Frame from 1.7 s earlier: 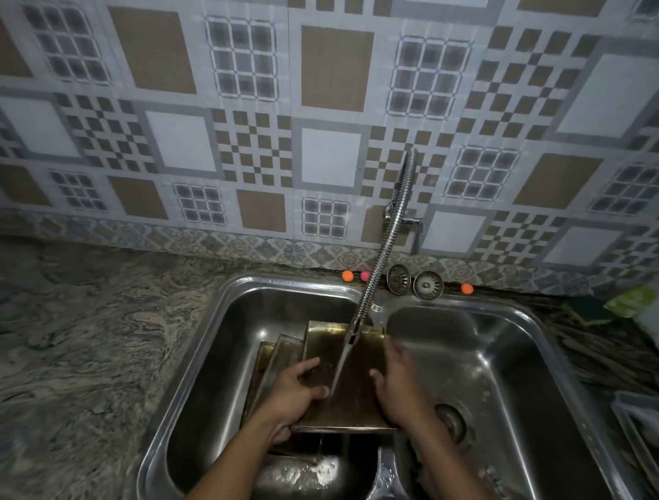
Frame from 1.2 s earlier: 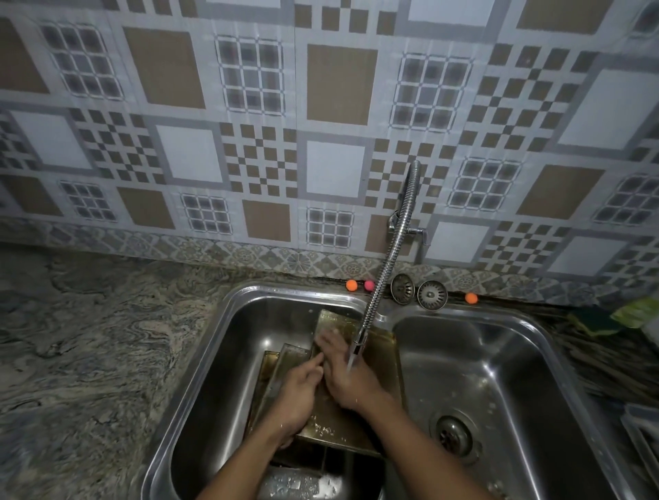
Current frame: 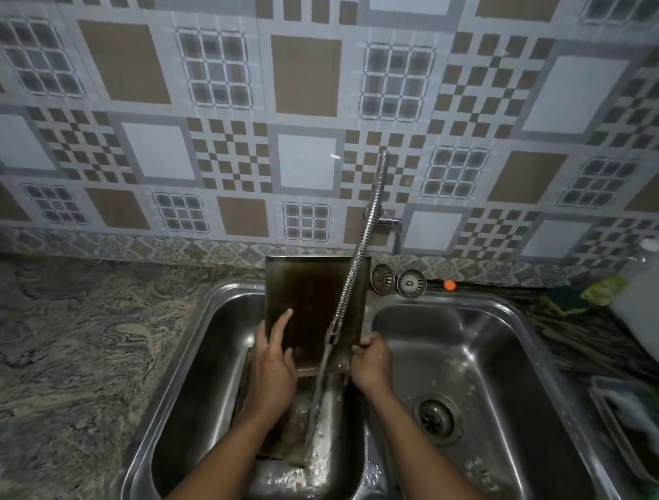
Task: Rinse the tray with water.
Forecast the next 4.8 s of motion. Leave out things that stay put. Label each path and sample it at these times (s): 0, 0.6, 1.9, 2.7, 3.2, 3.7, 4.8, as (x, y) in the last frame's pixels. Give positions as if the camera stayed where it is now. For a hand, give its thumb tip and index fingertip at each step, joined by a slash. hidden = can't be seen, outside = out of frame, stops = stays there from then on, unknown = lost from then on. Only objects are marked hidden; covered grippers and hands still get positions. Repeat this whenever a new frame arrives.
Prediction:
stained rectangular metal tray: (315, 313) (451, 351) (443, 419) stops
stained rectangular metal tray: (288, 421) (288, 421) (288, 421) (296, 398) (297, 389) (320, 378) (315, 373)
left hand: (290, 349)/(292, 306) (407, 383)/(415, 348) (443, 394)/(443, 377) (254, 407)/(257, 408) (259, 410)/(266, 410) (295, 407)/(303, 390) (299, 371)/(291, 346)
right hand: (358, 349)/(356, 347) (499, 395)/(503, 392) (476, 400)/(472, 397) (319, 419)/(328, 411) (314, 392)/(318, 389) (337, 375)/(337, 359) (304, 335)/(314, 328)

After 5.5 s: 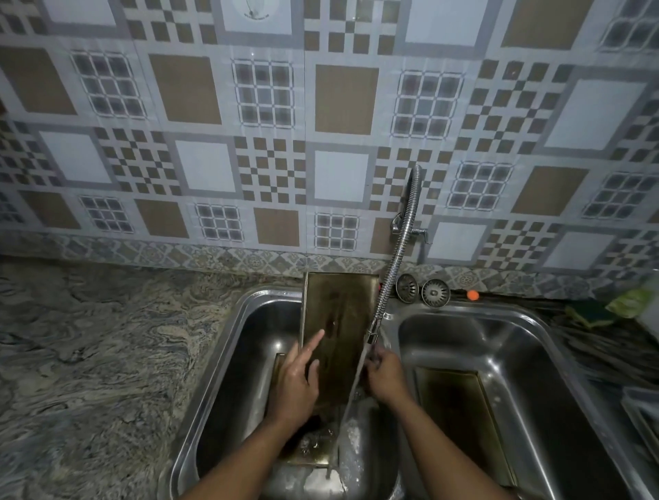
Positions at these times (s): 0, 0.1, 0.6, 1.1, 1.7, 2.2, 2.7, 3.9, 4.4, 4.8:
stained rectangular metal tray: (339, 335) (335, 336) (343, 335) (339, 374) (347, 411) (354, 395) (326, 354) (350, 383) (364, 352) (348, 357)
left hand: (317, 359)/(322, 327) (312, 358)/(319, 329) (356, 330)/(357, 324) (330, 355)/(316, 325) (319, 399)/(318, 385) (327, 382)/(331, 357) (302, 350)/(290, 335) (340, 372)/(328, 336) (330, 328)/(317, 312) (370, 368)/(375, 350)
right hand: (367, 364)/(360, 356) (374, 359)/(369, 359) (358, 373)/(364, 376) (346, 374)/(354, 353) (344, 398)/(341, 395) (339, 374)/(331, 360) (340, 362)/(331, 353) (333, 344)/(330, 325) (337, 354)/(334, 327) (366, 358)/(365, 330)

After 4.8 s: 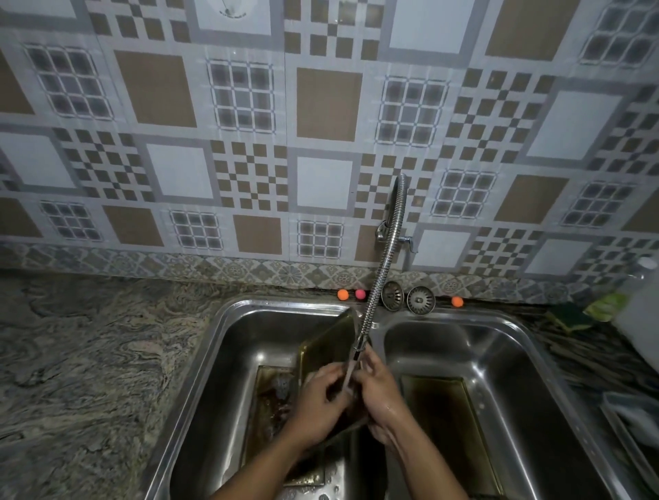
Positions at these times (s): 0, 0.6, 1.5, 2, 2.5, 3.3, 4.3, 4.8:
stained rectangular metal tray: (332, 376) (329, 387) (351, 344) (438, 366) (463, 405) (445, 430) (450, 428) (450, 428)
dark brown stained metal tray: (276, 418) (276, 418) (276, 418) (276, 418) (276, 418) (276, 418) (276, 418) (285, 398)
left hand: (355, 387)/(360, 367) (313, 399)/(305, 358) (319, 372)/(332, 329) (390, 385)/(398, 362) (436, 425)/(436, 400) (419, 442)/(418, 417) (340, 422)/(330, 410) (259, 430)/(261, 430)
right hand: (351, 376)/(349, 346) (339, 398)/(335, 368) (375, 380)/(370, 377) (463, 387)/(468, 375) (519, 433)/(514, 424) (490, 447)/(479, 436) (345, 420)/(338, 416) (320, 432)/(318, 435)

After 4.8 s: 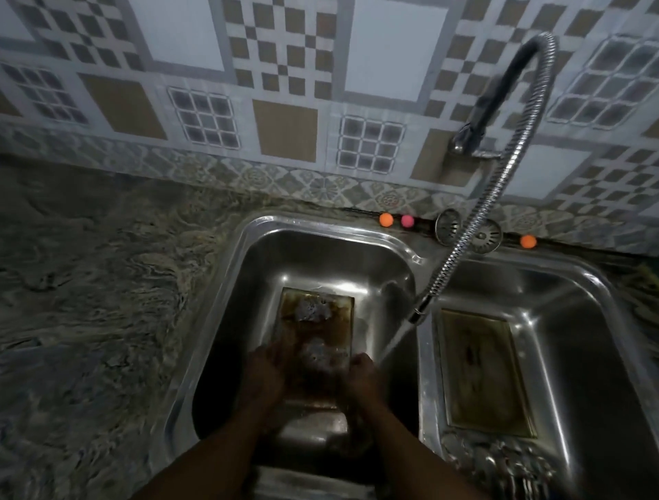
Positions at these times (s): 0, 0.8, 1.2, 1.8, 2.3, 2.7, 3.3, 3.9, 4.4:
dark brown stained metal tray: (313, 348) (312, 341) (332, 326) (361, 356) (339, 341) (338, 326) (338, 298) (359, 297) (343, 310)
left hand: (281, 355)/(284, 355) (262, 359)/(267, 355) (313, 364)/(316, 343) (349, 389)/(342, 365) (341, 385)/(311, 330) (332, 365)/(309, 306) (314, 301)/(309, 278) (351, 322)/(327, 281) (336, 332)/(307, 292)
right hand: (345, 364)/(343, 368) (333, 350)/(344, 344) (338, 338)/(352, 312) (410, 353)/(397, 343) (372, 380)/(360, 364) (348, 322)/(353, 314) (363, 324)/(367, 311) (403, 336)/(403, 322) (376, 337)/(364, 325)

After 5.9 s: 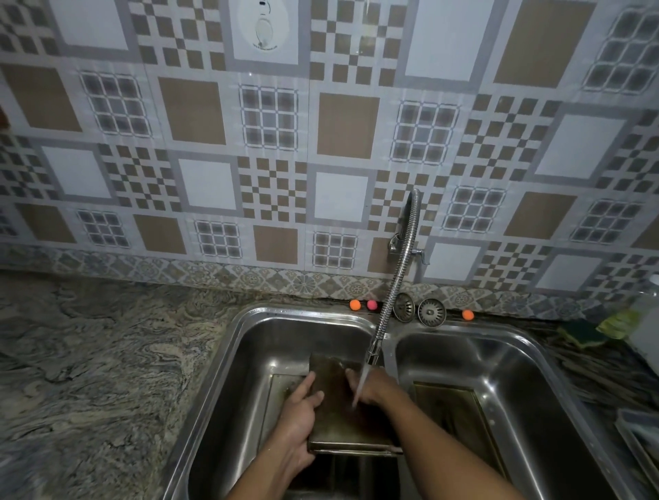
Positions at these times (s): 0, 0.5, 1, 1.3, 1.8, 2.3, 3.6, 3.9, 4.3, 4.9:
dark brown stained metal tray: (350, 407) (345, 390) (369, 390) (353, 384) (334, 377) (346, 392) (484, 384) (459, 427) (453, 444) (462, 439)
left hand: (320, 397)/(317, 372) (306, 366)/(313, 355) (339, 373)/(339, 353) (332, 379)/(316, 354) (345, 361)/(333, 335) (311, 395)/(313, 361) (487, 397)/(473, 353) (445, 427)/(431, 385) (434, 440)/(434, 417) (450, 387)/(444, 382)
right hand: (345, 372)/(352, 374) (312, 389)/(302, 364) (342, 387)/(340, 359) (384, 387)/(378, 386) (347, 392)/(325, 391) (377, 396)/(385, 378) (521, 413)/(518, 396) (502, 433)/(496, 431) (498, 456)/(487, 443) (484, 413)/(479, 405)

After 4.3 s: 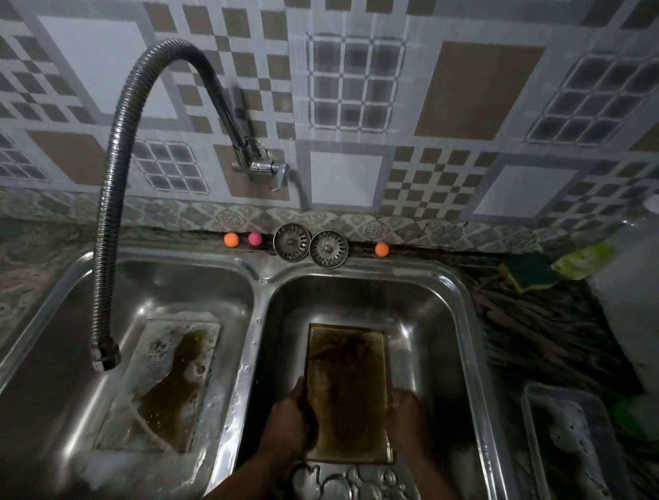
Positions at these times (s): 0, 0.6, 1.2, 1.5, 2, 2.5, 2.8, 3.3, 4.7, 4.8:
stained rectangular metal tray: (161, 385) (161, 385) (161, 385) (167, 381) (185, 384) (187, 369) (200, 387) (176, 408) (176, 358) (179, 359)
left hand: (304, 404)/(313, 377) (316, 355)/(317, 344) (139, 419)/(136, 407) (114, 409)/(121, 414) (116, 424)/(119, 421) (148, 410)/(154, 430) (142, 434)/(146, 433) (87, 464)/(98, 408) (124, 384)/(124, 347) (130, 392)/(126, 348)
right hand: (387, 413)/(378, 399) (365, 378)/(365, 366) (144, 421)/(137, 426) (165, 394)/(172, 401) (172, 401)/(171, 399) (117, 392)/(137, 381) (156, 400)/(182, 364) (169, 437)/(165, 425) (132, 383)/(161, 365) (128, 395)/(154, 368)

